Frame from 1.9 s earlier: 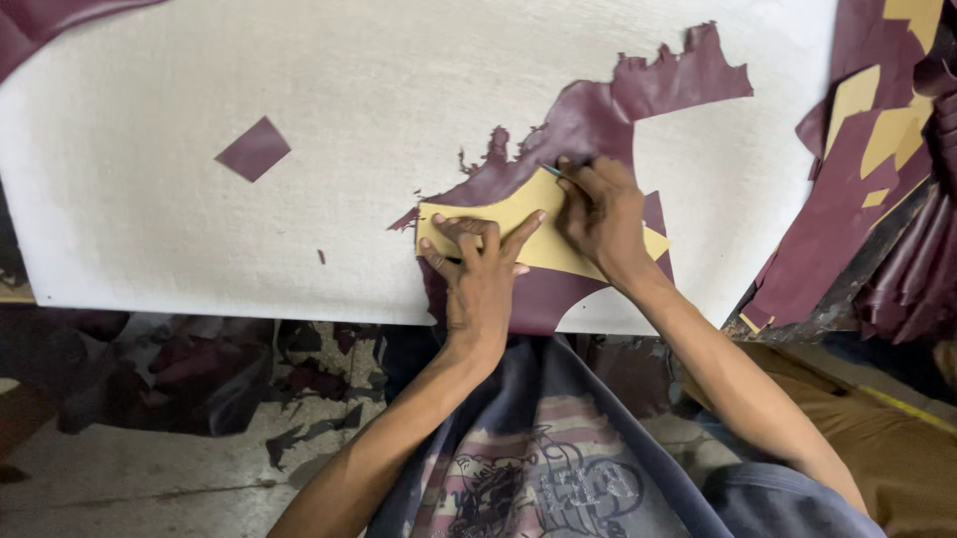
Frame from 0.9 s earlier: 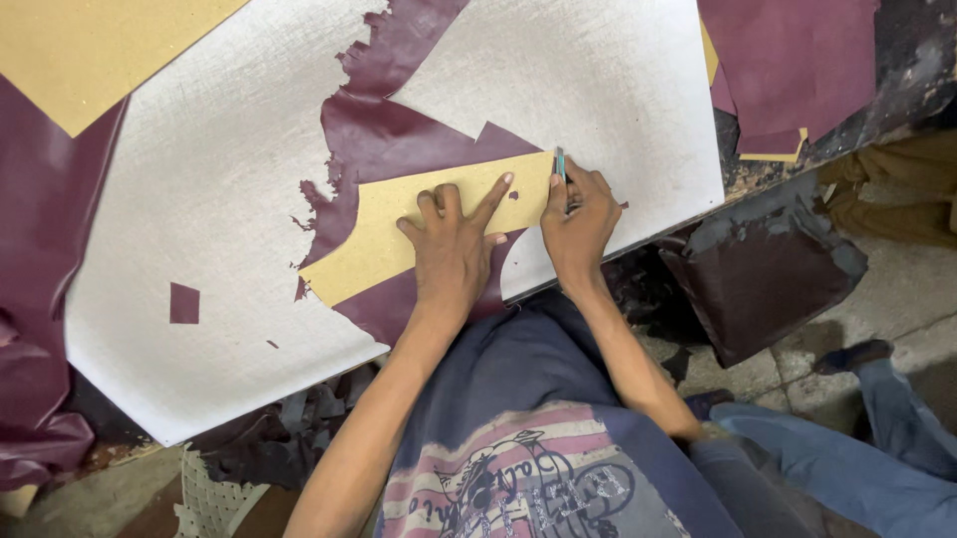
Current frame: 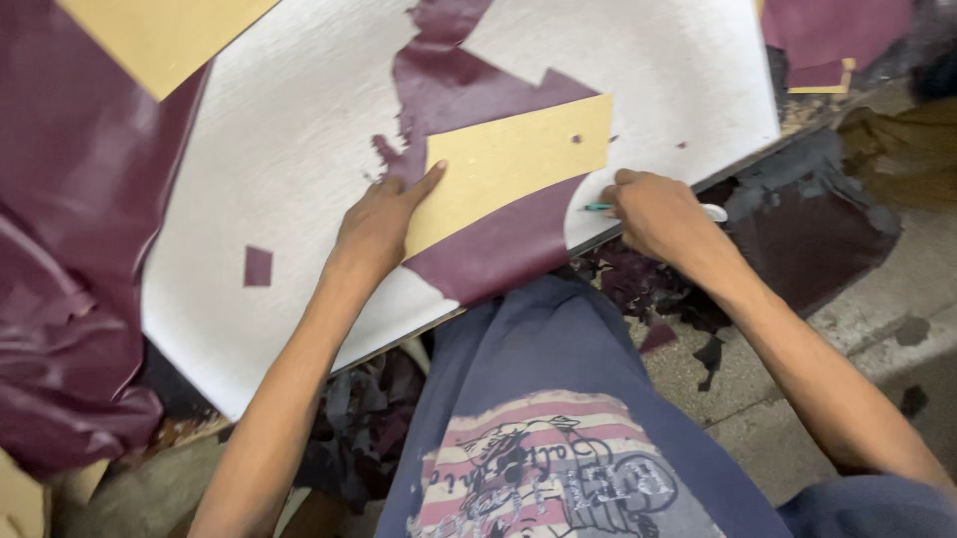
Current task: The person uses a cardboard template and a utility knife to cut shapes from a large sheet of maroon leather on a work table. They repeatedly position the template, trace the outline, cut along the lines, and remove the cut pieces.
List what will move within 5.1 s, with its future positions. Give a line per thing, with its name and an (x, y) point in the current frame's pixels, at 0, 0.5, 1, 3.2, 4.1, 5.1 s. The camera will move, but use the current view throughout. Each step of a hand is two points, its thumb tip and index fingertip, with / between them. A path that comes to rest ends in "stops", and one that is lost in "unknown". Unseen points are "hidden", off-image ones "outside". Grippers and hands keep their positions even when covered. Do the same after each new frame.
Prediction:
teal utility knife: (601, 208) (472, 257) (550, 200) hidden (621, 106) outside
ragged narrow leather scrap: (449, 82) (449, 82) (449, 82) (449, 82) (449, 82) (410, 79)
curved cut leather panel: hidden hidden hidden (662, 80) (499, 163) outside
curved cut leather panel: hidden hidden hidden (504, 171) hidden outside
left hand: (397, 225)/(446, 165) (397, 208)/(440, 156) (399, 225)/(438, 156) (82, 532)/outside (439, 255)/(421, 198) (359, 209)/(360, 213)
right hand: (616, 217)/(600, 206) (432, 296)/(396, 275) (513, 250)/(470, 231) (637, 194)/(641, 168) (581, 137)/(613, 125) outside

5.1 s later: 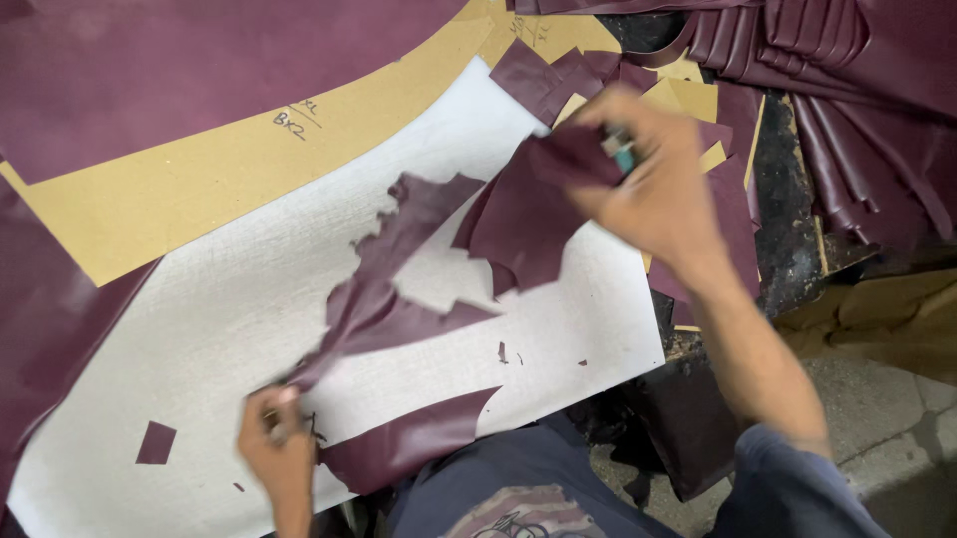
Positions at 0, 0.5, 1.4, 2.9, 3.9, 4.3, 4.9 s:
teal utility knife: (622, 152) (531, 281) (396, 473) (549, 295) (556, 332) (551, 337) (560, 351)
small curved leather offcut: (407, 441) (407, 441) (369, 480) hidden hidden hidden hidden
wide irregular leather piece: hidden hidden hidden (357, 396) (349, 396) (346, 404) (277, 431)
left hand: (309, 392)/(309, 394) (235, 484)/(233, 482) (391, 499)/(382, 474) (342, 412)/(290, 391) (259, 489)/(199, 488) (288, 470)/(231, 460) (437, 307)/(413, 265)

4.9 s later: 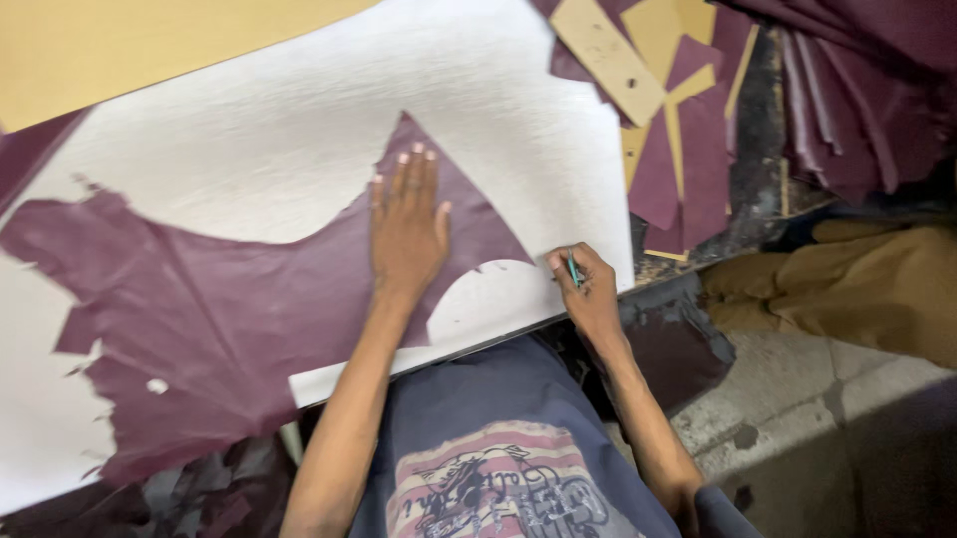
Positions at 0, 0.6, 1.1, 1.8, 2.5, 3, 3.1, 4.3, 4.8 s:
teal utility knife: (573, 271) (750, 191) (788, 230) (761, 149) (713, 246) (844, 307) (849, 316) (859, 191) (747, 156)
wide irregular leather piece: (269, 314) (351, 225) stops
long rectangular template with leather strip: hidden (745, 122) (745, 122) (745, 122) (743, 134) (823, 185) (831, 195) (594, 157) (598, 135)
tapered leather panel: hidden hidden hidden (832, 170) (832, 170) (832, 170) (832, 170) (903, 140) (821, 110)
angular template with leather piece: (703, 161) (703, 161) (788, 155) (790, 97) (785, 112) stops
left hand: (449, 206)/(428, 156) (451, 266)/(420, 226) (452, 271)/(421, 233) (458, 273)/(430, 232) (459, 274)/(431, 233) (456, 275)/(430, 235) (457, 275)/(432, 235) (560, 182)/(532, 143) (587, 150)/(590, 145)
right hand: (555, 261)/(552, 262) (709, 199)/(753, 188) (749, 204)/(756, 185) (733, 158)/(743, 144) (691, 237)/(695, 233) (819, 273)/(810, 276) (826, 284)/(817, 284) (845, 163)/(841, 174) (720, 136)/(715, 132)

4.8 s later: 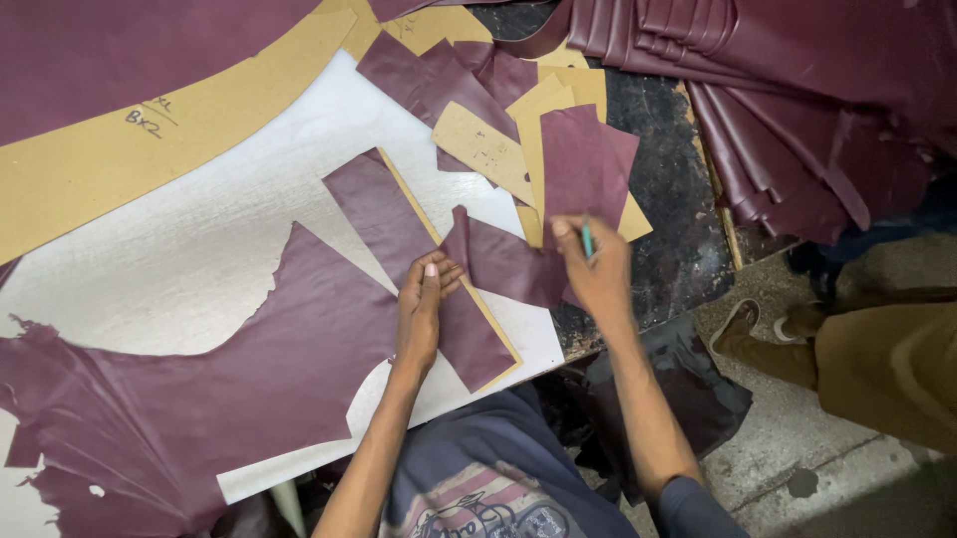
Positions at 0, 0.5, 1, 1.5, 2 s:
teal utility knife: (588, 239) (573, 218) (470, 309) (558, 275) (586, 86)
long rectangular template with leather strip: (419, 262) (399, 291) stops
tapered leather panel: (505, 262) (453, 279) (402, 283) (418, 288) (444, 185)
oblong leather panel: (573, 164) (534, 172) (414, 271) (432, 277) (463, 166)
left hand: (434, 265)/(448, 252) (409, 269)/(417, 261) (395, 274)/(393, 265) (394, 275)/(394, 263) (406, 282)/(394, 260)
right hand: (554, 228)/(556, 221) (553, 220)/(556, 196) (461, 318)/(448, 277) (522, 284)/(524, 251) (491, 152)/(503, 135)

